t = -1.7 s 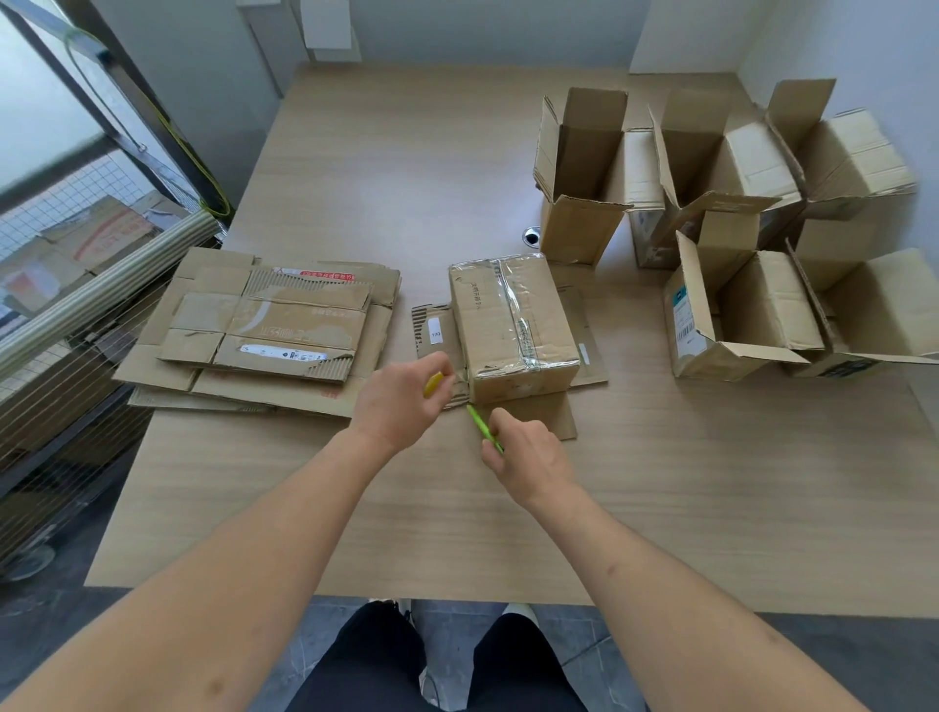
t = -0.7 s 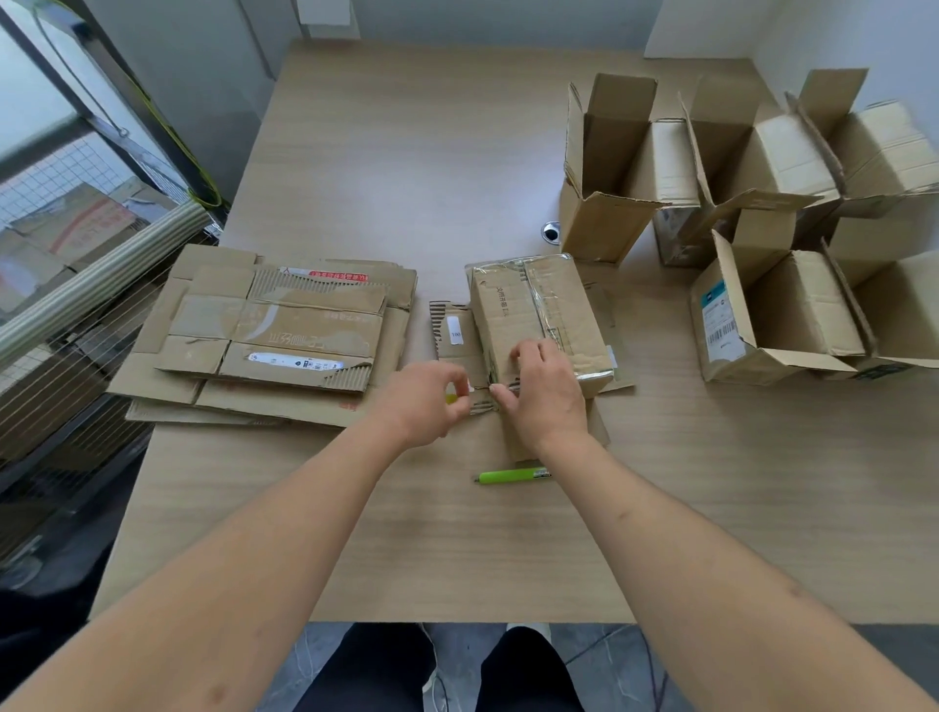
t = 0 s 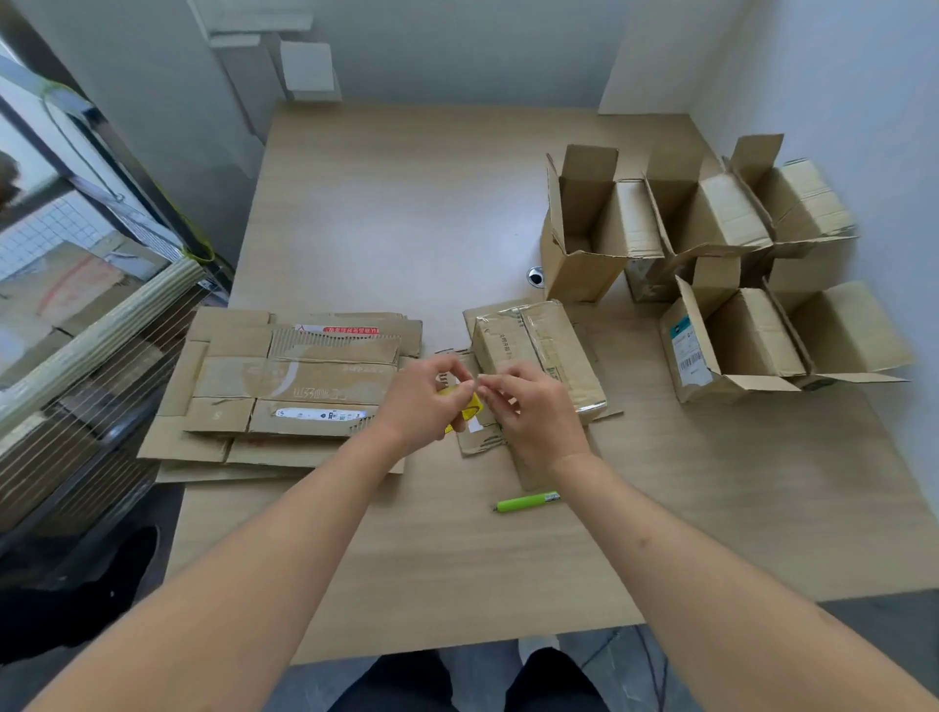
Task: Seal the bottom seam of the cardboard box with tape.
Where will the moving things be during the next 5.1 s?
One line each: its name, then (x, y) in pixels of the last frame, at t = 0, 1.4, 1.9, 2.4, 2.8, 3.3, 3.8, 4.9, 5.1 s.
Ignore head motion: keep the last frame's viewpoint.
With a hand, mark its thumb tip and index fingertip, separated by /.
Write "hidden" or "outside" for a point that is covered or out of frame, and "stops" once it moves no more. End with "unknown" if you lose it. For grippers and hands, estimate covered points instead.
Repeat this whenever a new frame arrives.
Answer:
cardboard box with green print: (537, 367) (557, 368) (557, 368) (557, 368) (568, 371) (568, 369) (561, 374) (557, 374) (569, 378)
yellow tape roll: (461, 407) (507, 395) (465, 456) (465, 453) (463, 451) (463, 451) (463, 451) (444, 457) (437, 476)
left hand: (471, 382)/(467, 390) (499, 396)/(507, 378) (470, 486)/(473, 471) (477, 486)/(460, 442) (561, 435)/(565, 424) (542, 434)/(563, 420) (537, 450)/(562, 425) (466, 469)/(447, 417) (462, 418)/(477, 367)
right hand: (482, 384)/(481, 379) (563, 364)/(567, 372) (597, 455)/(564, 421) (607, 421)/(576, 412) (609, 422)/(591, 398) (615, 406)/(631, 415) (585, 433)/(584, 420) (584, 435)/(550, 393) (604, 436)/(572, 399)

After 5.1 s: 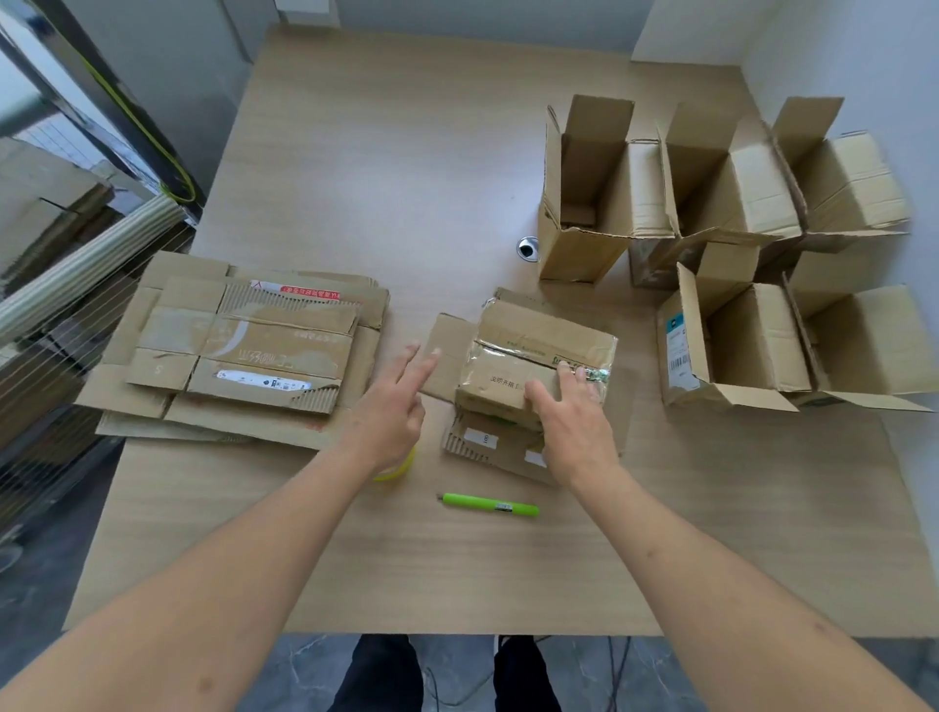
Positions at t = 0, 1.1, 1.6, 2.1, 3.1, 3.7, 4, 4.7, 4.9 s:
cardboard box with green print: (534, 370) (526, 361) (527, 367) (515, 376) (514, 365) (507, 348) (538, 339) (539, 384) (540, 386)
left hand: (411, 401)/(433, 348) (472, 438)/(487, 397) (487, 441)/(499, 413) (455, 437)/(482, 403) (462, 444)/(468, 366) (407, 392)/(399, 377) (476, 387)/(465, 374) (517, 446)/(471, 401) (524, 450)/(480, 382)
right hand: (564, 436)/(534, 394) (497, 443)/(508, 422) (509, 434)/(508, 432) (547, 446)/(545, 441) (466, 433)/(531, 398) (529, 387)/(552, 358) (582, 405)/(545, 388) (651, 395)/(641, 384) (595, 423)/(626, 387)

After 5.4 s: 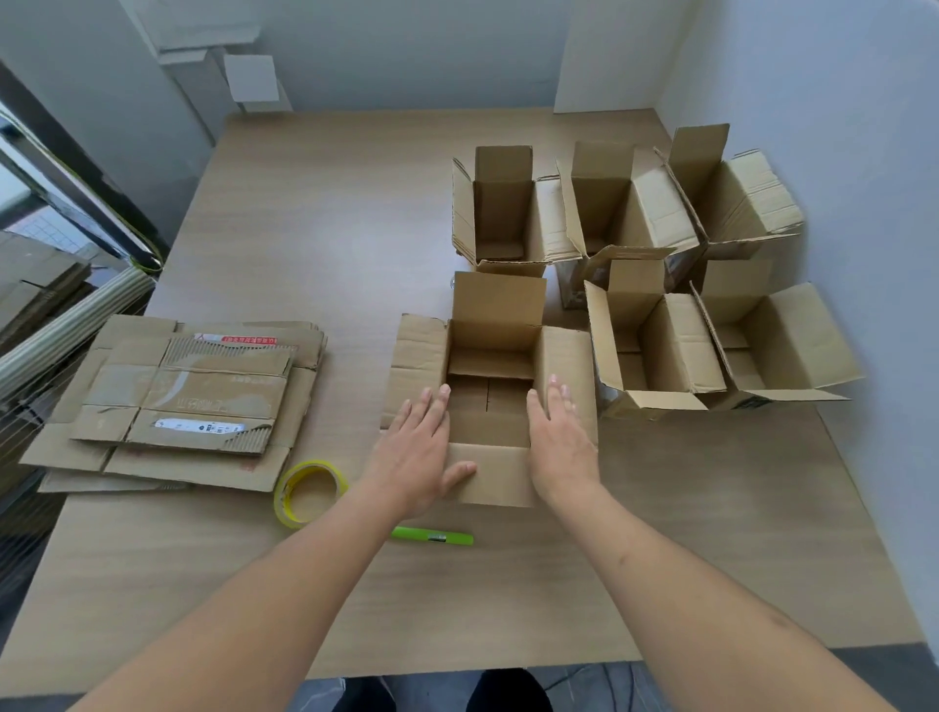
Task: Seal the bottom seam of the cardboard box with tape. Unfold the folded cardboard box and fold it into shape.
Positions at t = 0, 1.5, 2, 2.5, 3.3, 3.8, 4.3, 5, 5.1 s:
cardboard box with green print: (491, 393) (524, 361) stops
cardboard box with striped flaps: (191, 391) (188, 386) (221, 392) (199, 400) (217, 352) (317, 405) (328, 437) (307, 413) (318, 404)
left hand: (475, 454)/(445, 396) (187, 386)/(192, 354) (159, 386)/(128, 349) (126, 374)/(91, 338) (64, 370)/(96, 283) (187, 473)/(205, 435) (238, 504)/(247, 398) (228, 459)/(250, 398) (244, 451)/(264, 392)
right hand: (556, 441)/(541, 380) (236, 395)/(255, 386) (239, 390)/(284, 361) (227, 377)/(279, 365) (189, 273)/(320, 276) (329, 358)/(403, 368) (339, 421)/(394, 373) (318, 440)/(337, 404) (323, 438)/(346, 403)

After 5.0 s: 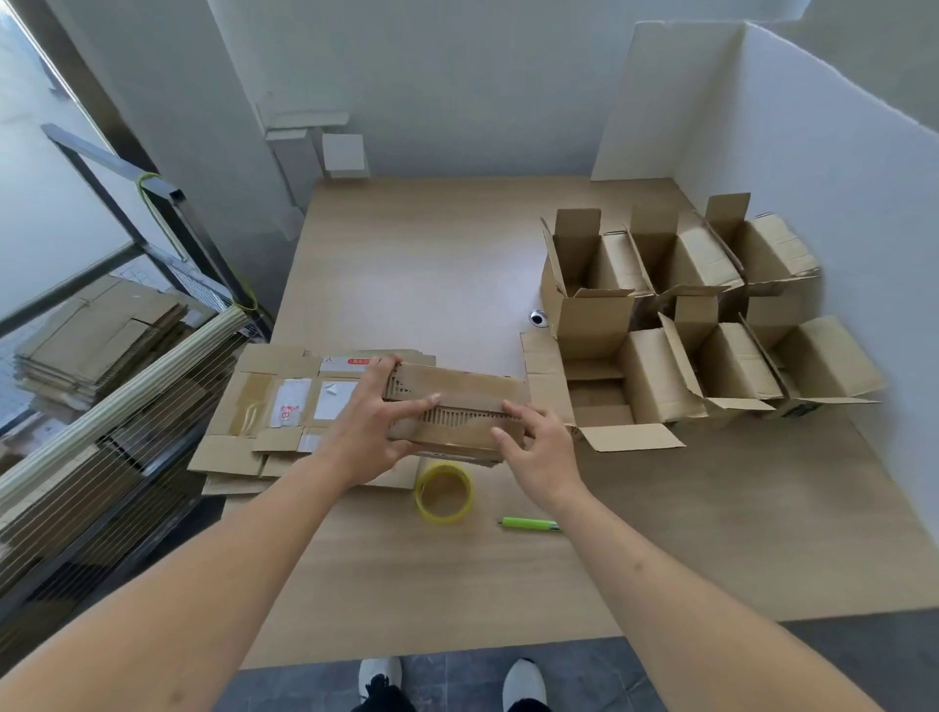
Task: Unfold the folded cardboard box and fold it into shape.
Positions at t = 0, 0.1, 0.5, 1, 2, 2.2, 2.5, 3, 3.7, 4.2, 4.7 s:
cardboard box with green print: (606, 379) (606, 379) (606, 379) (606, 379) (626, 390) (618, 382) (617, 372) (628, 368) stops
cardboard box with striped flaps: (458, 417) (462, 409) (482, 421) (488, 437) (508, 466) (506, 471) (515, 459) (523, 454) (520, 465) (532, 471) (523, 460)
left hand: (415, 449)/(439, 398) (422, 444)/(442, 395) (442, 456)/(468, 406) (451, 476)/(472, 422) (468, 509)/(485, 450) (464, 513)/(485, 453) (482, 498)/(496, 440) (490, 493)/(502, 439) (492, 501)/(498, 446) (503, 507)/(511, 451) (488, 487)/(499, 437)
right hand: (492, 431)/(500, 404) (492, 431)/(502, 405) (514, 443)/(526, 426) (524, 445)/(528, 434) (583, 457)/(599, 429) (585, 447)/(600, 425) (583, 435)/(595, 412) (576, 439)/(581, 419) (586, 467)/(570, 472) (603, 453)/(583, 468) (583, 506)/(582, 488)

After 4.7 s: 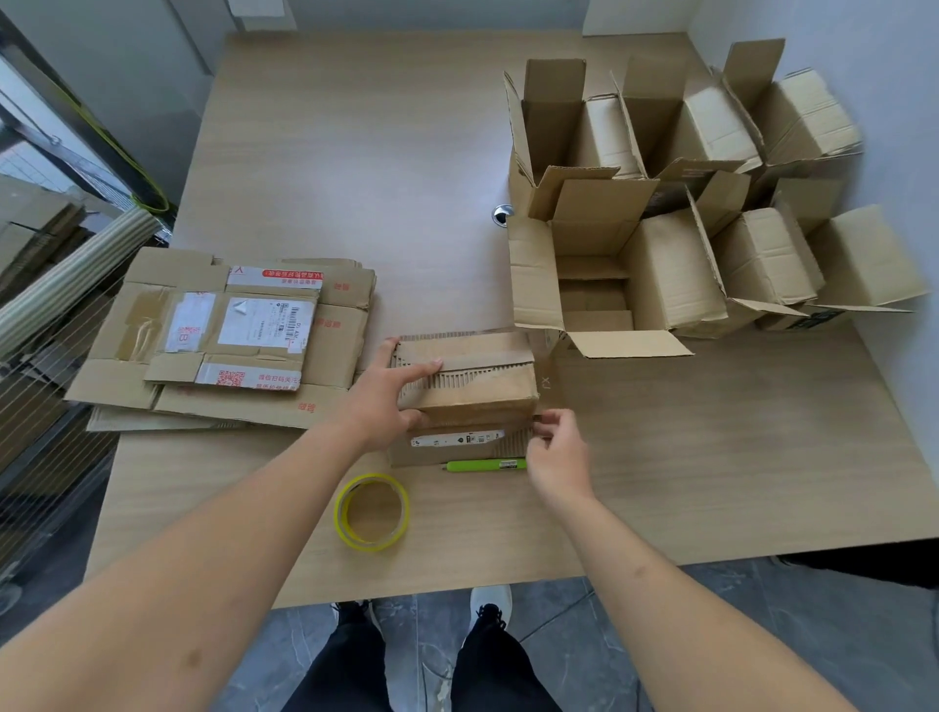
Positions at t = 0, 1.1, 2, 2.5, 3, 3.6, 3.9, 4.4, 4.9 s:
cardboard box with striped flaps: (467, 389) (474, 413) (474, 435) (453, 477) stops
yellow tape roll: (373, 512) (373, 512) (345, 522) (388, 473) (455, 484) (473, 515) (474, 496) (542, 471) (536, 459)
green utility knife: (489, 465) (634, 455) (623, 467) stops
left hand: (425, 421)/(440, 362) (441, 451)/(455, 393) (369, 552)/(364, 480) (447, 472)/(423, 408) (471, 500)/(432, 414) (449, 487)/(464, 449) (464, 457)/(484, 408) (538, 467)/(530, 388) (527, 462)/(525, 385)
right hand: (538, 439)/(539, 419) (609, 470)/(625, 460) (464, 448)/(467, 411) (425, 501)/(447, 447) (483, 473)/(478, 483) (500, 472)/(493, 476) (523, 457)/(519, 467) (565, 460)/(558, 468) (524, 469)/(544, 461)

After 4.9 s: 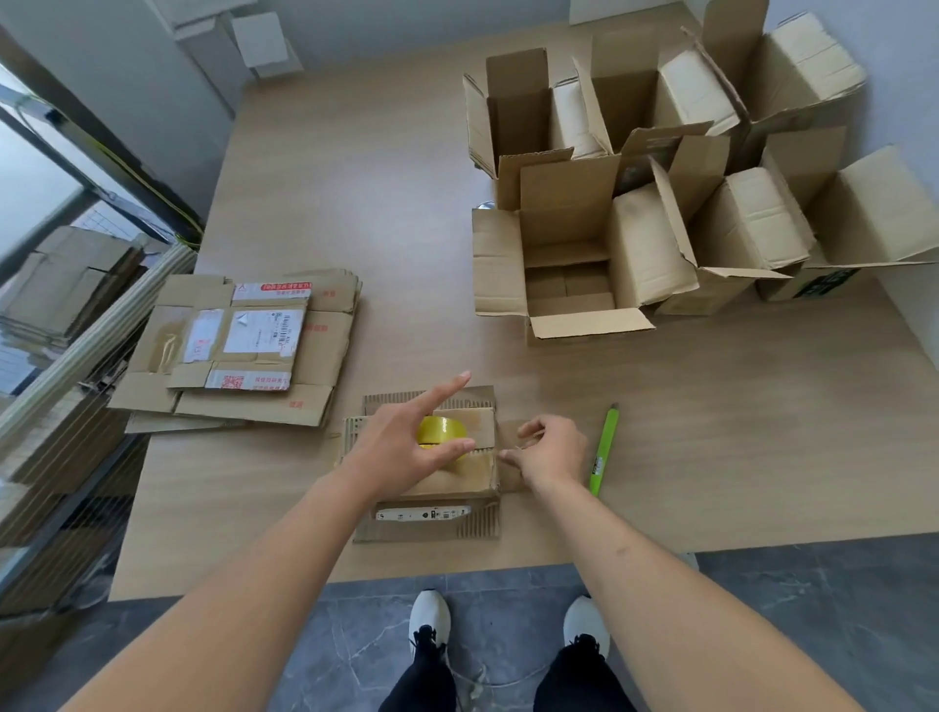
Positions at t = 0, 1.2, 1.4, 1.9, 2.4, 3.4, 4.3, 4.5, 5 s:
cardboard box with striped flaps: (425, 462) (421, 464) (420, 466) (421, 466) (450, 448) (459, 434) stops
yellow tape roll: (437, 432) (285, 471) (293, 490) (286, 496) (328, 501) (345, 492) (348, 501) (349, 507) (317, 523)
green utility knife: (603, 449) (603, 449) (603, 449) (603, 449) (603, 449) (603, 449) (579, 483) (567, 467) (396, 496)
left hand: (474, 444)/(468, 369) (330, 443)/(354, 395) (330, 456)/(344, 404) (328, 472)/(336, 418) (370, 474)/(375, 429) (347, 470)/(351, 463) (352, 480)/(351, 485) (350, 484)/(351, 488) (335, 487)/(332, 494)
right hand: (495, 456)/(513, 447) (488, 433)/(486, 442) (486, 434)/(484, 442) (489, 435)/(482, 447) (398, 453)/(464, 421) (393, 451)/(473, 413) (571, 488)/(594, 482) (554, 475)/(570, 467) (382, 505)/(393, 515)

